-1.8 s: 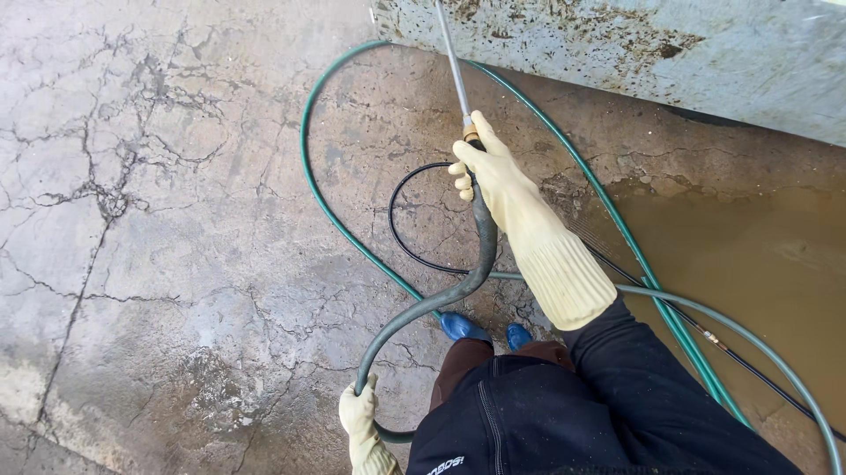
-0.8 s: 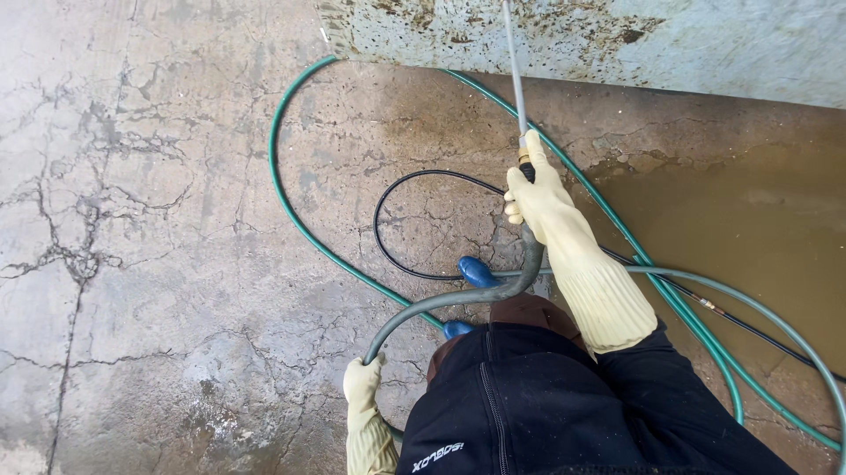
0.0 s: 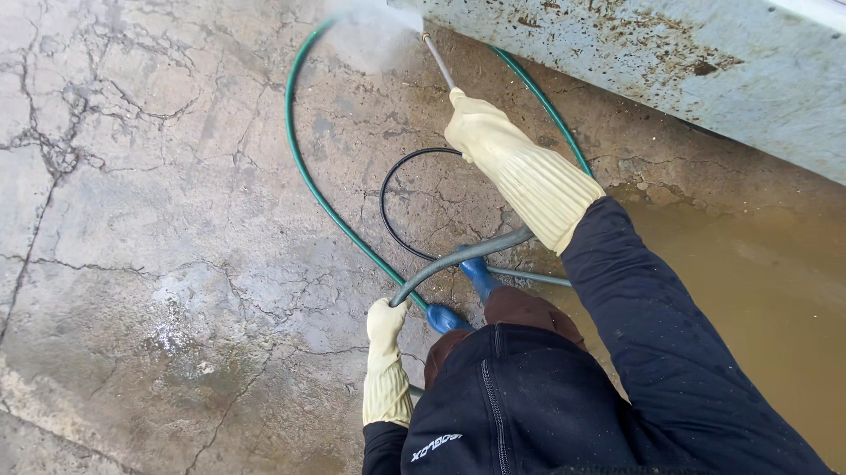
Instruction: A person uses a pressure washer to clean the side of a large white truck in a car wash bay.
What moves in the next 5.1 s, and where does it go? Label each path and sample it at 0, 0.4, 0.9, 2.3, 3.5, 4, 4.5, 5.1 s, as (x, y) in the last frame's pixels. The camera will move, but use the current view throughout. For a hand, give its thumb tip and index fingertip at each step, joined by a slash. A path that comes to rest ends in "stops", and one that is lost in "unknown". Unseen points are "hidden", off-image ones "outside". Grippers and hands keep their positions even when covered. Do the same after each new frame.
metal pressure washer wand: (451, 84) (424, 4) (462, 22) (573, 121) (538, 114) (649, 199) (652, 197) (603, 174)
grey pressure washer hose: (449, 260) (452, 232) (465, 237) (500, 272) (468, 271) (469, 297) (464, 288) (439, 303)
left hand: (409, 306)/(402, 318) (412, 290)/(409, 297) (417, 291)/(415, 300) (445, 302)/(435, 313) (408, 311)/(400, 319) (403, 320)/(387, 334) (387, 321)/(375, 334) (365, 342)/(355, 357)
right hand: (473, 136)/(458, 94) (427, 46)/(435, 23) (469, 82)/(477, 34) (574, 178)/(583, 133) (543, 164)/(547, 130) (625, 243)/(645, 224) (623, 227)/(644, 213) (575, 221)/(599, 200)

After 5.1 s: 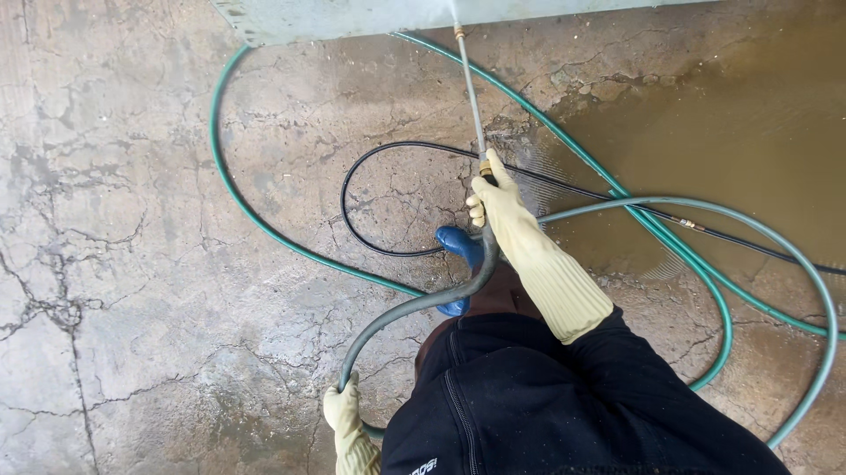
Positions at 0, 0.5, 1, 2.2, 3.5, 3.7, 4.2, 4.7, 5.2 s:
metal pressure washer wand: (478, 129) (581, 121) (445, 122) (408, 133) (428, 104) (457, 105) (646, 154) (599, 130) (618, 97)
grey pressure washer hose: (412, 306) (444, 278) (410, 302) (415, 289) (408, 296) (426, 294) (488, 294) (476, 291) (482, 282)
left hand: (356, 374)/(355, 390) (379, 336)/(374, 352) (359, 375)/(359, 393) (358, 380)/(358, 378) (370, 367)/(369, 377) (381, 361)/(380, 376) (409, 344)/(403, 356) (408, 348)/(404, 362) (429, 338)/(423, 354)
right hand: (473, 188)/(491, 154) (553, 179)/(582, 146) (450, 181)/(463, 139) (434, 168)/(439, 160) (433, 170)/(451, 124) (465, 179)/(480, 129) (620, 218)/(652, 180) (588, 194)/(608, 154) (605, 163)/(622, 124)

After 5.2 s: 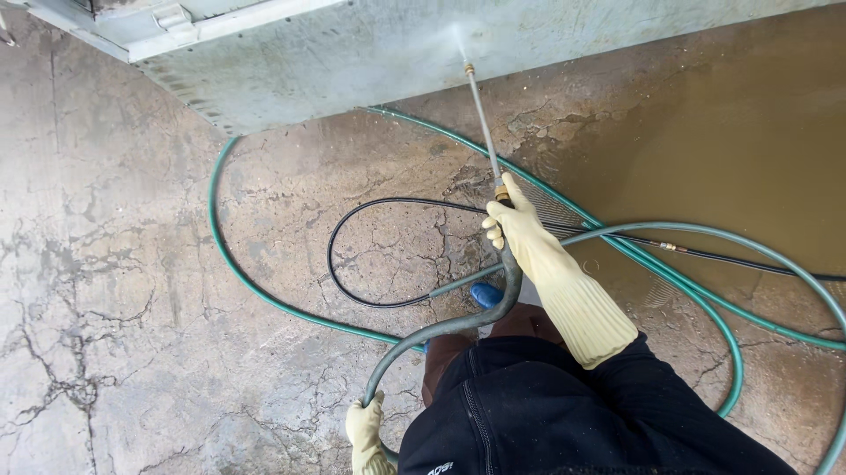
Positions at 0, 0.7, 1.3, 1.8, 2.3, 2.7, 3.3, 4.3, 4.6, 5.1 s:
metal pressure washer wand: (492, 156) (491, 129) (455, 163) (352, 194) (309, 200) (559, 178) (768, 262) outside outside outside
grey pressure washer hose: (434, 330) (456, 317) (455, 333) (415, 364) (409, 363) (479, 340) (582, 353) outside outside outside
left hand: (382, 391)/(379, 408) (407, 379)/(406, 398) (414, 394)/(412, 405) (400, 459)/(401, 471) (397, 447)/(402, 462) (419, 393)/(410, 409) (503, 359)/(493, 368) (762, 230)/(750, 236) (810, 183)/(798, 191) outside
right hand: (489, 214)/(505, 176) (505, 192)/(513, 152) (470, 212)/(472, 178) (368, 234)/(365, 202) (343, 243)/(336, 206) (550, 241)/(568, 204) (771, 339)/(779, 291) outside outside outside

